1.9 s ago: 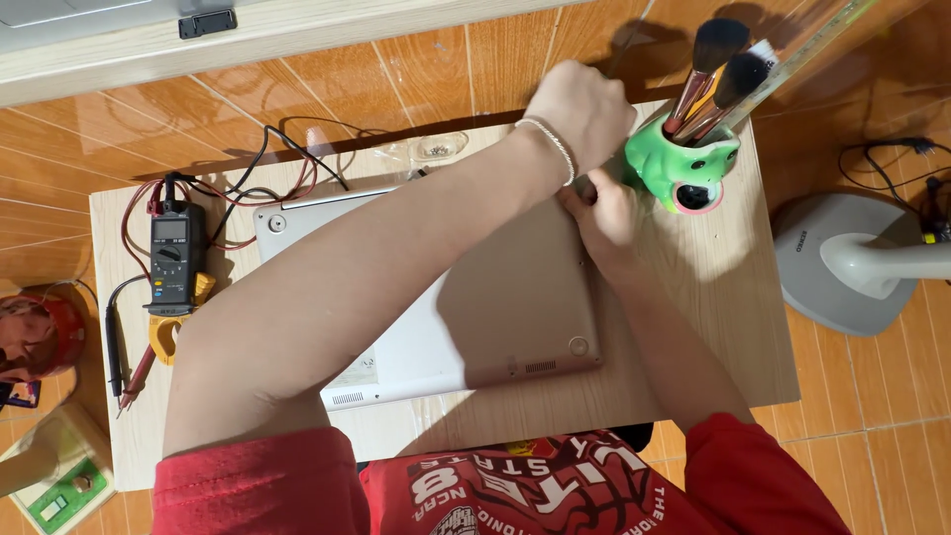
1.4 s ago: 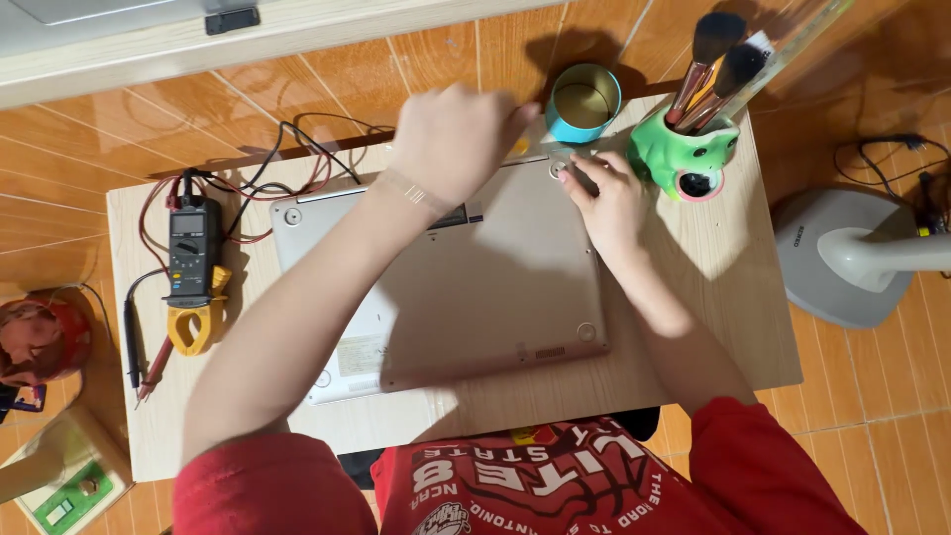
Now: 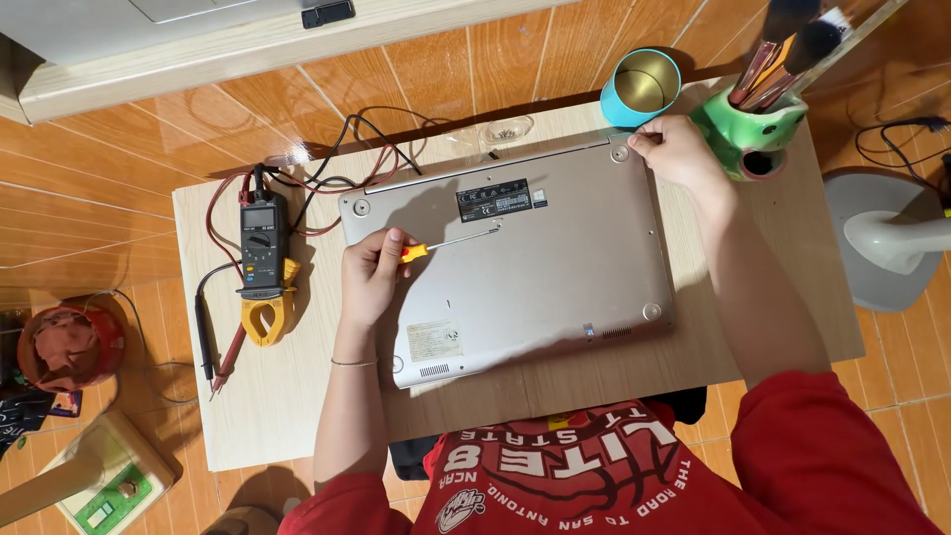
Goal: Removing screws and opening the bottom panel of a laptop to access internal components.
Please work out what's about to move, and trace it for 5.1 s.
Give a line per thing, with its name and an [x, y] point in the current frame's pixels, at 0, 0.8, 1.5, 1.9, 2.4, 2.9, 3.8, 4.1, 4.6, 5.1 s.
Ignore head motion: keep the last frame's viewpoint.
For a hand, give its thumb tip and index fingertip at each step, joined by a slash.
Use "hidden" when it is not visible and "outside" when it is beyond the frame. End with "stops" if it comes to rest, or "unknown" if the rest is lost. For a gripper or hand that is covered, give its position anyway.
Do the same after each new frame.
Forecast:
silver laptop: [508, 260] [508, 260] [508, 260] [508, 260] [508, 260] [508, 260] [512, 256] [513, 253] [512, 267] [468, 277]
yellow and red screwdriver: [431, 248] [430, 246] [419, 239] [397, 227] [322, 290] stops
left hand: [399, 231]/[418, 247] [398, 231]/[415, 245] [378, 228]/[403, 243] [361, 233]/[387, 240] [311, 302]/[301, 299] [349, 321]/[344, 304] [502, 163]/[477, 153] [521, 171]/[483, 150] [528, 221]/[506, 182] [435, 271]/[365, 243]
right hand: [630, 139]/[636, 143] [649, 149]/[650, 163] [497, 130]/[508, 127] [499, 131]/[513, 123] [540, 279]/[552, 270] [633, 275]/[647, 262] [585, 368]/[543, 364] [566, 349]/[523, 359] [563, 341]/[522, 361] [513, 322]/[496, 302]

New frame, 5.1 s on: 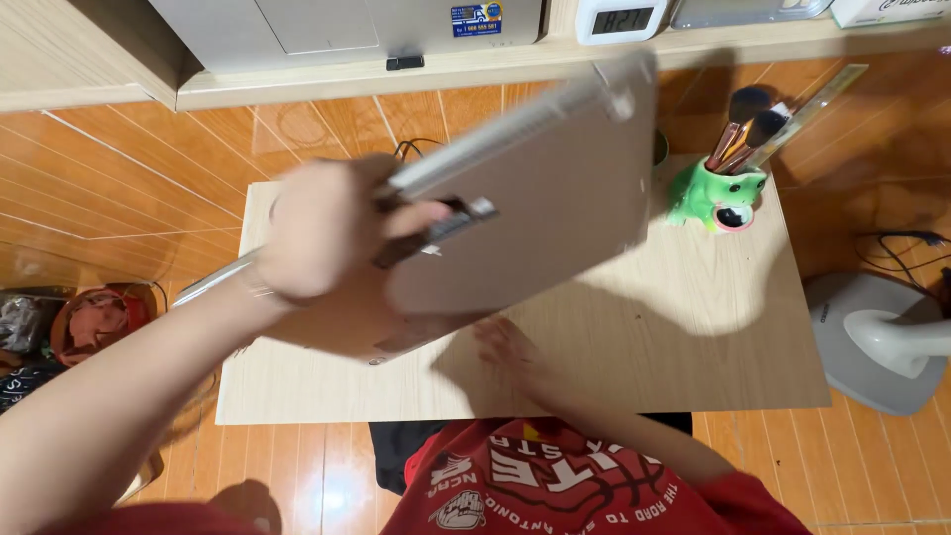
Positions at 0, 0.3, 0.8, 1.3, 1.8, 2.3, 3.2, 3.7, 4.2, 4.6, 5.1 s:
silver laptop: [468, 238] [364, 182] [466, 270] [505, 279] [504, 269] [502, 264] [513, 269] stops
small clear plastic screw container: [515, 169] [515, 169] [515, 169] [515, 169] [515, 169] [515, 169] [528, 162] [711, 268] [696, 257] [678, 271] [678, 271]
left hand: [444, 218]/[394, 196] [253, 232]/[232, 238] [447, 374]/[446, 356] [493, 356]/[506, 350] [483, 338]/[501, 341] [493, 352]/[504, 364] [487, 360]/[509, 362] [466, 341]/[483, 343] [329, 316]/[319, 303] [333, 313]/[330, 296] [333, 306]/[331, 289]
right hand: [502, 336]/[490, 317] [469, 275]/[471, 252] [511, 193]/[522, 178] [517, 204]/[532, 195] [518, 195]/[531, 181] [516, 196]/[534, 177] [528, 175]/[529, 160] [700, 279]/[711, 260] [693, 284]/[715, 260] [492, 370]/[493, 314] [480, 378]/[468, 328]

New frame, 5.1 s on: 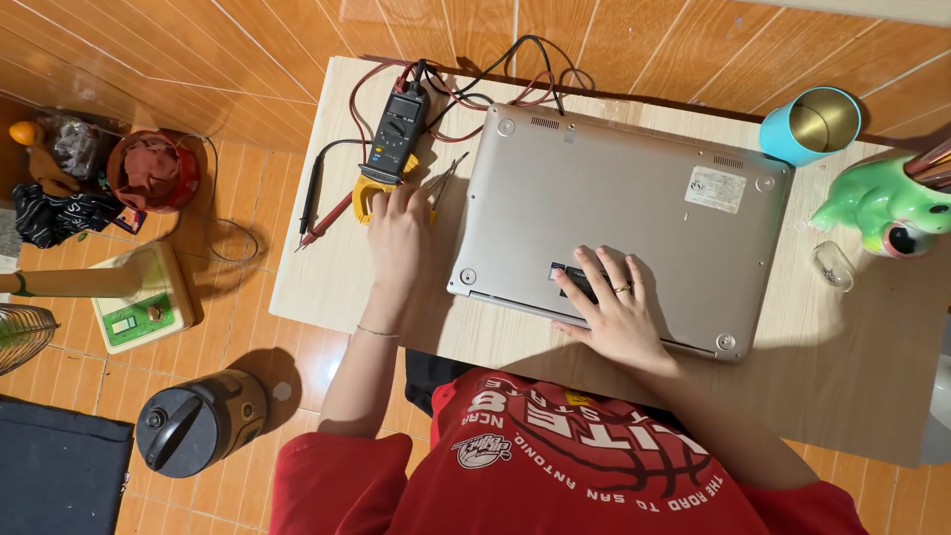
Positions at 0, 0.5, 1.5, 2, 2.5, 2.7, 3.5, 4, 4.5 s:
black and yellow screwdriver: [432, 213] [410, 255] [441, 326] [441, 332] [444, 317] [443, 316] [445, 311] [448, 330] [689, 322]
left hand: [422, 211]/[424, 193] [407, 262]/[414, 243] [436, 356]/[436, 326] [436, 355]/[437, 321] [432, 343]/[432, 310] [432, 349]/[437, 316] [435, 343]/[437, 306] [432, 368]/[437, 329] [644, 380]/[677, 322]
right hand: [552, 326]/[556, 272] [551, 325]/[557, 270] [570, 162]/[608, 117] [575, 171]/[608, 123] [572, 173]/[604, 127] [570, 171]/[606, 127] [568, 170]/[605, 124] [572, 165]/[613, 120] [679, 331]/[657, 311]

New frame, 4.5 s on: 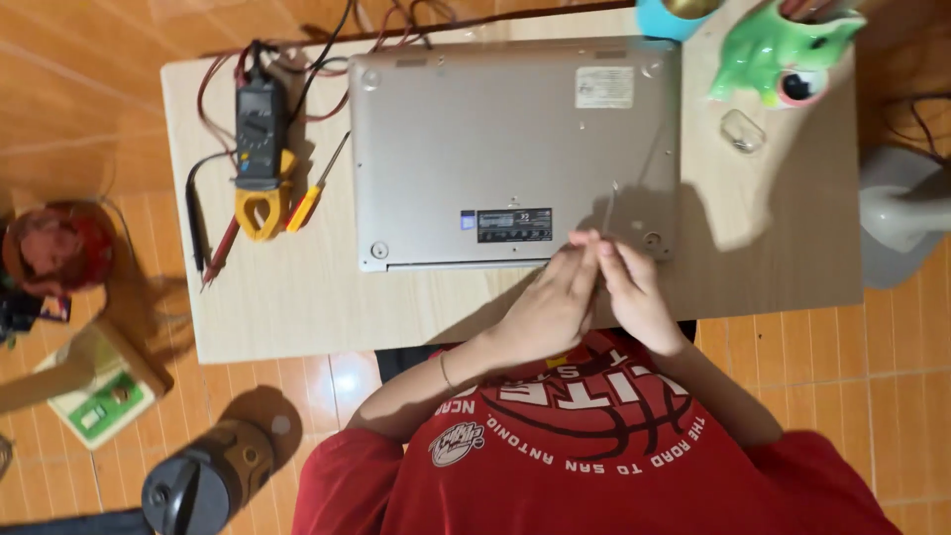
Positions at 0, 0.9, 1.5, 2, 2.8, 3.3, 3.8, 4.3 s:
black and yellow screwdriver: [605, 233] [700, 286] [704, 280] [704, 279] [717, 285] [708, 275] [712, 267] [702, 257]
left hand: [583, 303]/[593, 238] [590, 259]/[628, 208] [589, 260]/[625, 209] [594, 267]/[625, 216] [602, 232]/[617, 197] [576, 40]/[555, 3] stops
right hand: [602, 244]/[578, 230] [702, 299]/[705, 279] [707, 299]/[707, 278] [712, 309]/[706, 280] [714, 288]/[714, 272] [706, 283]/[708, 263] [710, 276]/[712, 256] [710, 286]/[703, 255]

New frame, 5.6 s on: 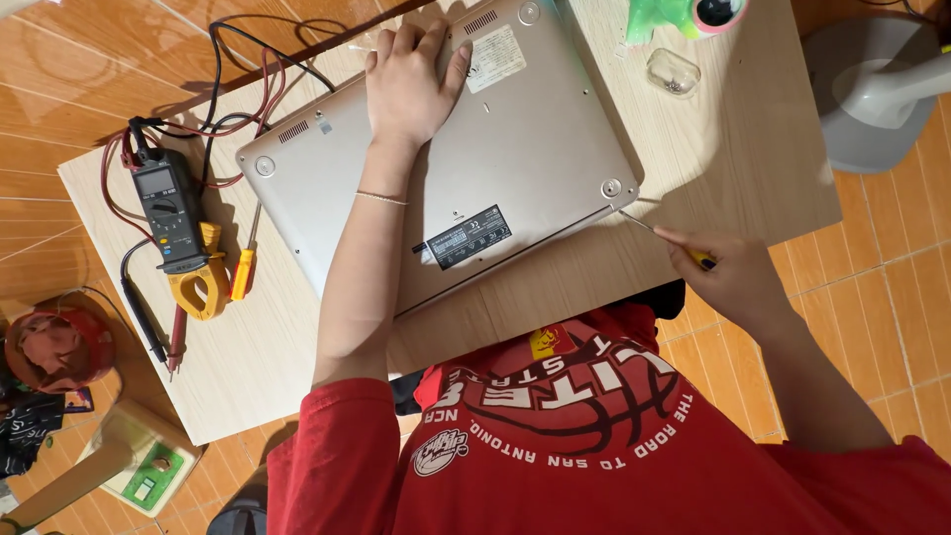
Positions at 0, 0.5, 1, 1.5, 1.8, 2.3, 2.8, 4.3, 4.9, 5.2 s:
black and yellow screwdriver: [666, 238] [674, 236] [658, 224] [649, 234] [638, 239] [660, 230] [644, 231] [650, 233] [654, 255] [623, 277]
left hand: [464, 53]/[439, 21] [465, 53]/[439, 22] [464, 55]/[439, 24] [463, 53]/[438, 19] [459, 53]/[434, 19] [456, 52]/[432, 19] [454, 51]/[428, 18] [465, 59]/[439, 27] [453, 60]/[417, 18] [585, 311]/[582, 240]
right hand: [673, 254]/[658, 227] [676, 248]/[663, 226] [677, 230]/[657, 223] [665, 261]/[646, 234] [638, 258]/[635, 234] [663, 238]/[656, 216] [645, 252]/[642, 226] [632, 226]/[643, 219] [644, 253]/[652, 253] [636, 264]/[630, 254]

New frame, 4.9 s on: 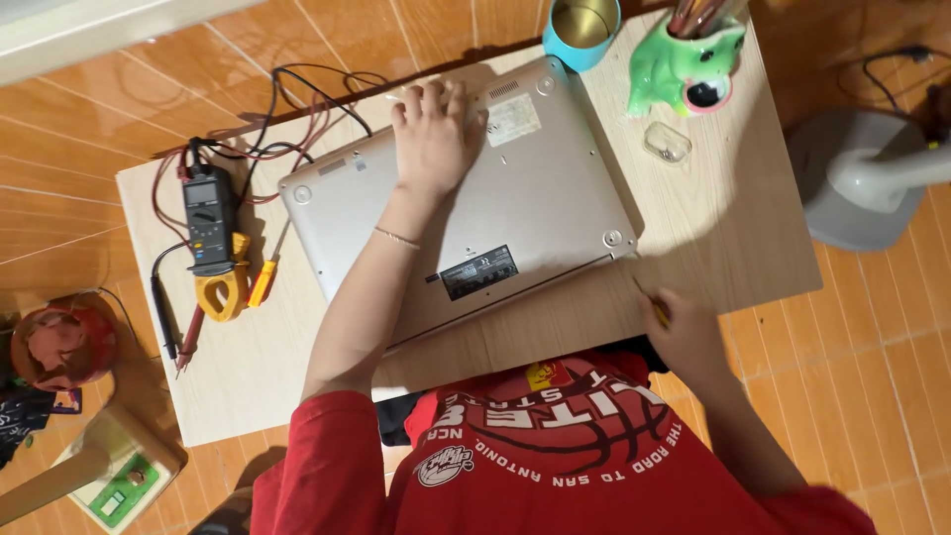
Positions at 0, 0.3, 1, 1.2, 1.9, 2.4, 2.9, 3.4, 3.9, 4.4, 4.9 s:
silver laptop: [458, 205] [458, 205] [462, 203] [472, 204] [424, 214] [421, 216] [436, 210] stops
black and yellow screwdriver: [651, 302] [621, 315] [403, 128] [431, 112] [350, 104] [293, 190] [290, 205] [389, 403] [385, 410] [387, 406] [380, 401]
left hand: [483, 115]/[456, 79] [585, 339]/[586, 276] [400, 137]/[401, 121] [429, 121]/[423, 119] [363, 116]/[353, 113] [306, 181]/[310, 190] [298, 223]/[287, 212] [393, 429]/[381, 406] [389, 436]/[378, 413] [383, 437]/[385, 404] [376, 438]/[377, 401]
right hand: [642, 299]/[649, 301] [633, 304]/[629, 295] [612, 301]/[592, 287] [579, 299]/[552, 284] [526, 290]/[519, 259] [512, 191]/[520, 163] [507, 205]/[514, 150] [458, 368]/[429, 302] [465, 315]/[452, 247] [478, 195]/[507, 133] [477, 200]/[504, 140]

